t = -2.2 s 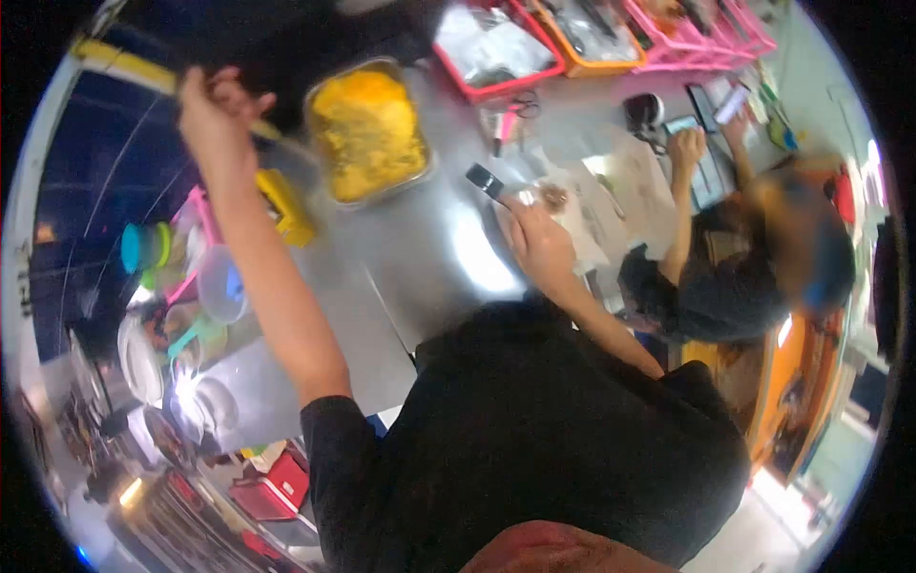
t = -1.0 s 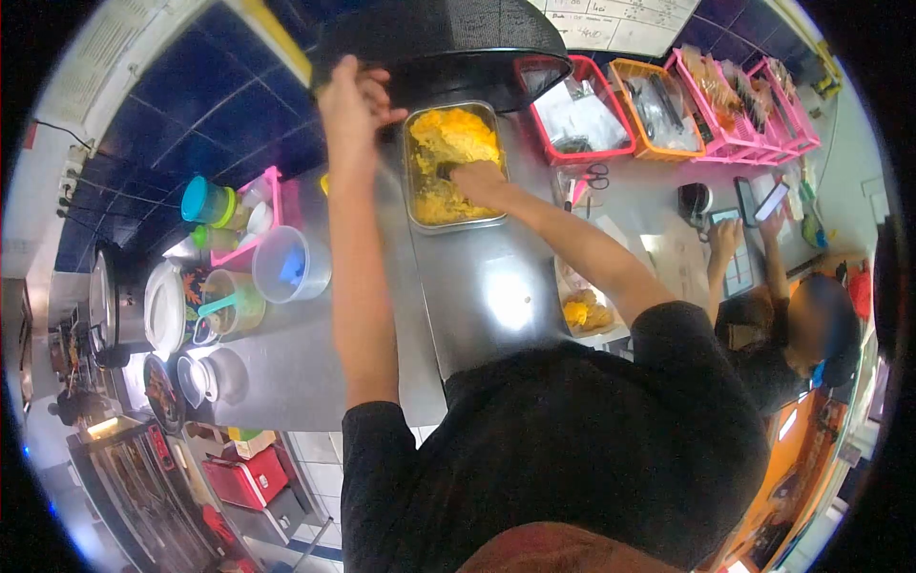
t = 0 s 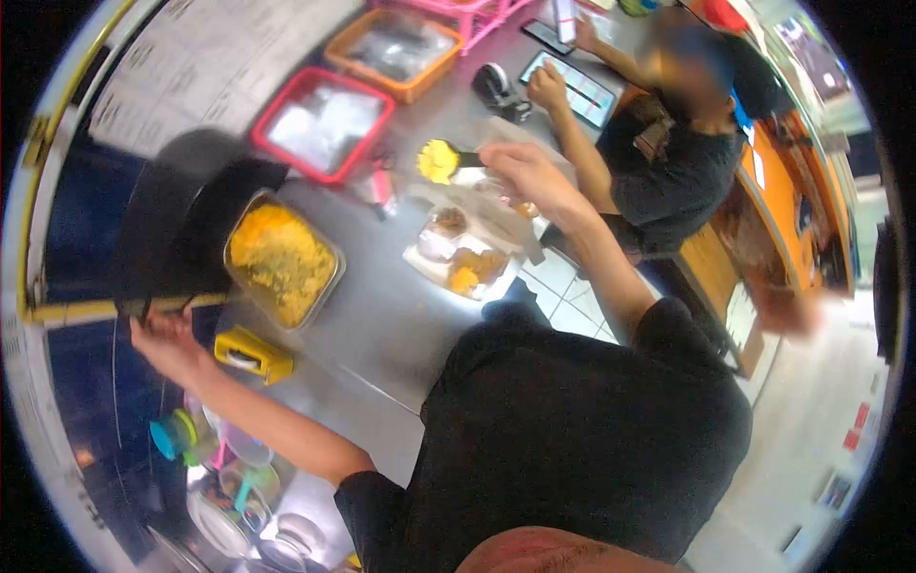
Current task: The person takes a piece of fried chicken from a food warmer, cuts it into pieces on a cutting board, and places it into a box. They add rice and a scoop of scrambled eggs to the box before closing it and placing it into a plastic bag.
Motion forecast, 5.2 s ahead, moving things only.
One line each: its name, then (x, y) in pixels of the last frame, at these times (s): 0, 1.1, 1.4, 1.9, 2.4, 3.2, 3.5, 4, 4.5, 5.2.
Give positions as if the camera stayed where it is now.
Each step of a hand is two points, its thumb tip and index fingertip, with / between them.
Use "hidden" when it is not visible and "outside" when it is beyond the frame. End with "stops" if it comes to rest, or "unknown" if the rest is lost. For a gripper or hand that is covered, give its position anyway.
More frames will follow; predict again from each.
black mesh food cover: (186, 215) (187, 225) (188, 227) (278, 263) (255, 251) (301, 265) stops
black serving scoop: (452, 160) (471, 159) (341, 237) (272, 262) stops
orange katsu takeaway box: (462, 255) (462, 255) (462, 255) (462, 255) (462, 255) (462, 252) (477, 289) (449, 314) (438, 313) (439, 311)
scoop of scrambled egg: (437, 160) (462, 187) stops
left hand: (132, 318)/(145, 300) (131, 328)/(150, 318) (159, 337)/(179, 324) (281, 366)/(302, 348) (251, 361)/(275, 342) (367, 334)/(369, 328) (387, 294)/(389, 283) (383, 342)/(373, 336) (415, 329)/(411, 328) (427, 319)/(417, 322)
right hand: (482, 158)/(470, 164) (509, 181)/(500, 160) (370, 224)/(362, 218) (422, 309)/(412, 301) (341, 292)/(328, 280) (506, 272)/(515, 259) (522, 275)/(523, 264) (509, 240)/(501, 232) (468, 286)/(479, 275) (463, 273)/(470, 274)

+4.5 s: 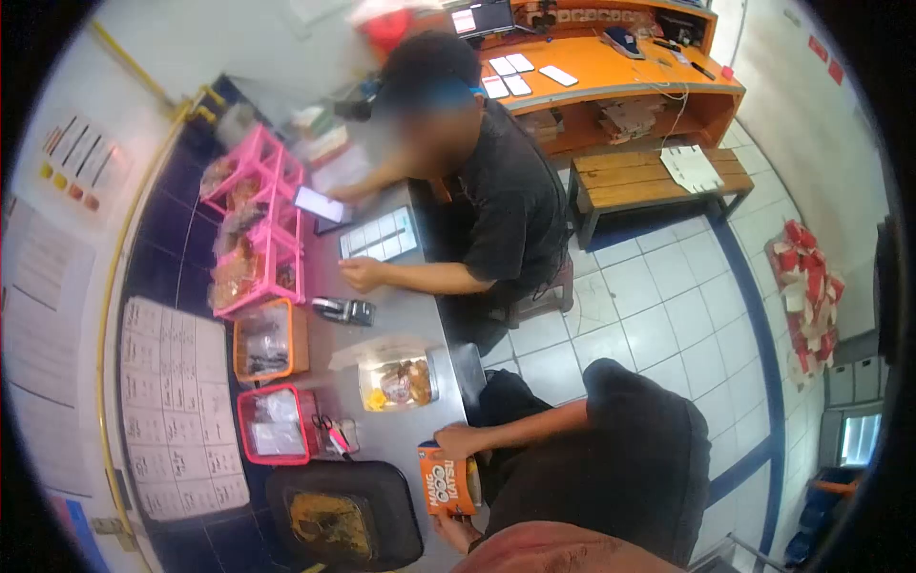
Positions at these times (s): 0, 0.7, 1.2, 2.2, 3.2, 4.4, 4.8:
orange katsu takeaway box: (448, 478) (440, 481) (435, 481) (416, 484) outside outside outside
left hand: (439, 502)/(441, 501) (420, 502)/(425, 502) (406, 498)/(424, 502) (434, 484)/(398, 485) outside outside outside
right hand: (432, 457)/(441, 437) (417, 455)/(430, 446) (412, 461)/(412, 455) (440, 471)/(396, 466) outside outside outside

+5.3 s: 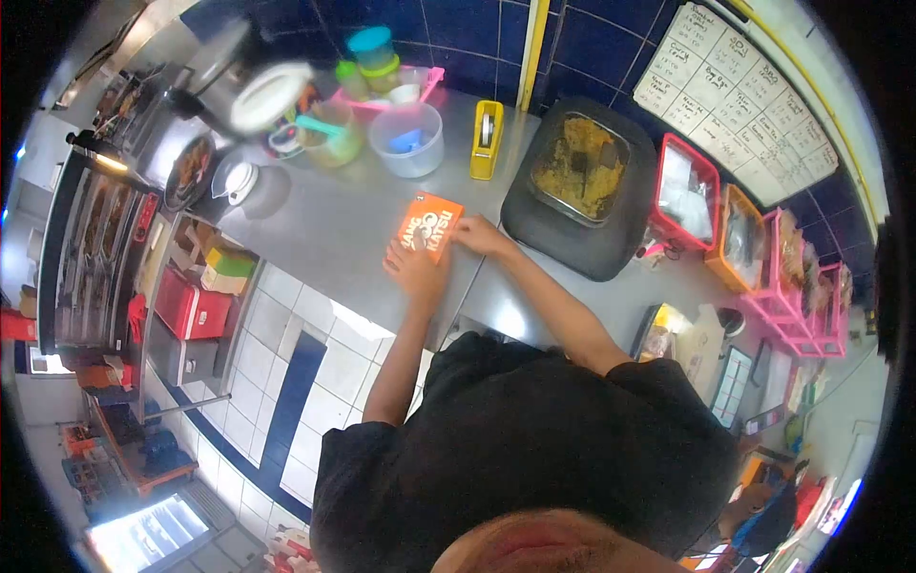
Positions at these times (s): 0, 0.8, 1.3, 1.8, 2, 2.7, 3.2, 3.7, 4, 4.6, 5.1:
orange katsu takeaway box: (428, 229) (441, 233) (455, 237) stops
orange katsu takeaway box: (671, 341) (671, 341) (671, 341) (668, 346) (667, 348) (623, 348) (618, 336) (615, 336) (606, 329) (622, 341) (623, 332)
left hand: (447, 241)/(413, 225) (454, 253)/(427, 227) (479, 260)/(459, 224) (658, 314)/(679, 292) (677, 327)/(698, 309) (625, 331)/(618, 325) (629, 319)/(623, 298) (630, 312)/(619, 308) (610, 306)/(602, 300) (600, 347)/(639, 324) (603, 345)/(634, 332)
right hand: (448, 231)/(454, 231) (460, 246)/(469, 243) (605, 314)/(626, 304) (639, 359)/(648, 356) (637, 362)/(647, 359) (659, 381)/(659, 388) (644, 358)/(636, 366) (647, 354)/(626, 362) (629, 347)/(628, 350) (615, 373)/(646, 338) (660, 359)/(679, 348)

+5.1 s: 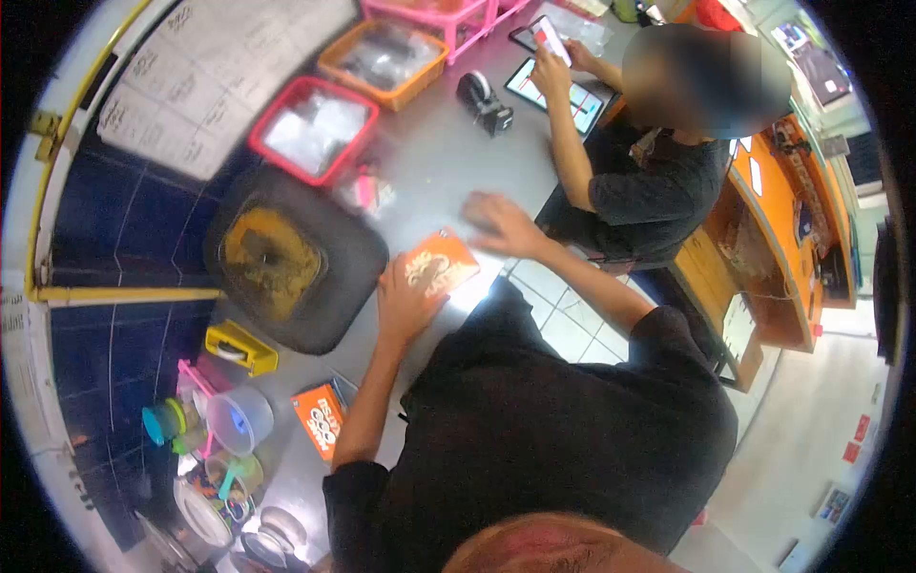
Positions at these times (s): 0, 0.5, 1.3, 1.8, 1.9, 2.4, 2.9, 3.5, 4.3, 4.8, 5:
orange katsu takeaway box: (438, 266) (433, 269) (433, 267) (432, 265) (433, 265) (433, 264) (433, 255) (436, 239) (436, 238) (454, 241) (453, 241)
black tape dispenser: (485, 103) (484, 102) (482, 109) (478, 111) (474, 112) (467, 112) stops
left hand: (447, 295)/(439, 257) (444, 293)/(429, 261) (447, 289)/(431, 257) (449, 290)/(430, 255) (449, 289)/(431, 254) (448, 289)/(430, 255) (451, 277)/(431, 244) (456, 256)/(431, 227) (455, 256)/(431, 227) (469, 261)/(443, 225) (469, 263)/(435, 227)
right hand: (479, 227)/(473, 197) (490, 90)/(490, 99) (491, 91)/(496, 94) (500, 130)/(500, 132) (494, 132)/(494, 135) (482, 132)/(483, 141) (485, 147)/(490, 150) (460, 244)/(473, 251) (466, 245)/(479, 234) (477, 249)/(449, 218) (474, 252)/(442, 221)

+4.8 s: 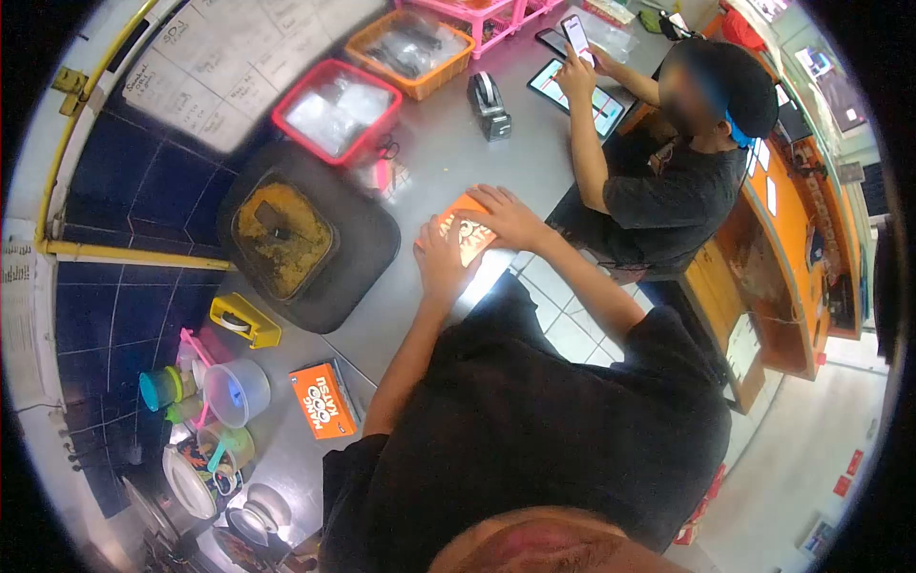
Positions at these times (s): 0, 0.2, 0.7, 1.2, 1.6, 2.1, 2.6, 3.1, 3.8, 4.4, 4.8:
orange katsu takeaway box: (323, 400) (323, 400) (317, 394) (402, 316) (423, 280) (427, 301) (437, 285) stops
orange katsu takeaway box: (467, 229) (466, 229) (450, 238) (467, 228) (448, 257) (429, 268) (436, 256) stops
left hand: (480, 250)/(457, 212) (480, 252)/(449, 213) (340, 395)/(290, 401) (419, 337)/(371, 304) (439, 297)/(397, 255) (456, 303)/(399, 261) (508, 329)/(475, 331) (589, 313)/(574, 300) (668, 285)/(657, 281) (678, 308)/(671, 301) (685, 334)/(678, 333)
right hand: (489, 239)/(464, 205) (485, 242)/(456, 208) (470, 254)/(433, 217) (485, 248)/(460, 202) (473, 266)/(432, 232) (463, 276)/(418, 251) (659, 326)/(652, 310) (752, 227)/(753, 220) (769, 117)/(778, 105) (732, 84)/(735, 96) (736, 107)/(734, 100)

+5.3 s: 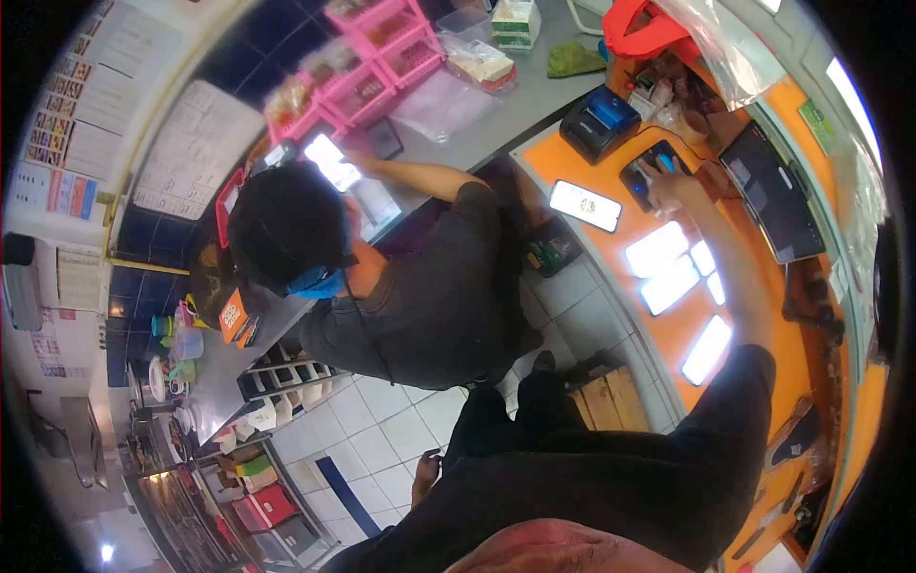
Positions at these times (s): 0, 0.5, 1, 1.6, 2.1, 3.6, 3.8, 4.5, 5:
orange katsu takeaway box: (233, 315) (233, 315) (233, 315) (233, 315) (233, 312) (269, 263) stops
white paper receipt: (663, 183) (617, 265) (397, 427) (257, 379) (235, 314) (270, 264) stops
left hand: (438, 451)/(441, 445) (426, 460)/(426, 456) (350, 449)/(350, 442) (251, 377)/(255, 374) (221, 317)/(217, 320) (266, 279)/(263, 256) stops
right hand: (659, 207)/(656, 195) (608, 266)/(612, 250) (387, 428)/(391, 418) (249, 381)/(235, 363) (235, 306)/(238, 282) (281, 222)/(296, 217) (286, 221)/(297, 223) (290, 277)/(298, 281) (280, 282)/(288, 285)

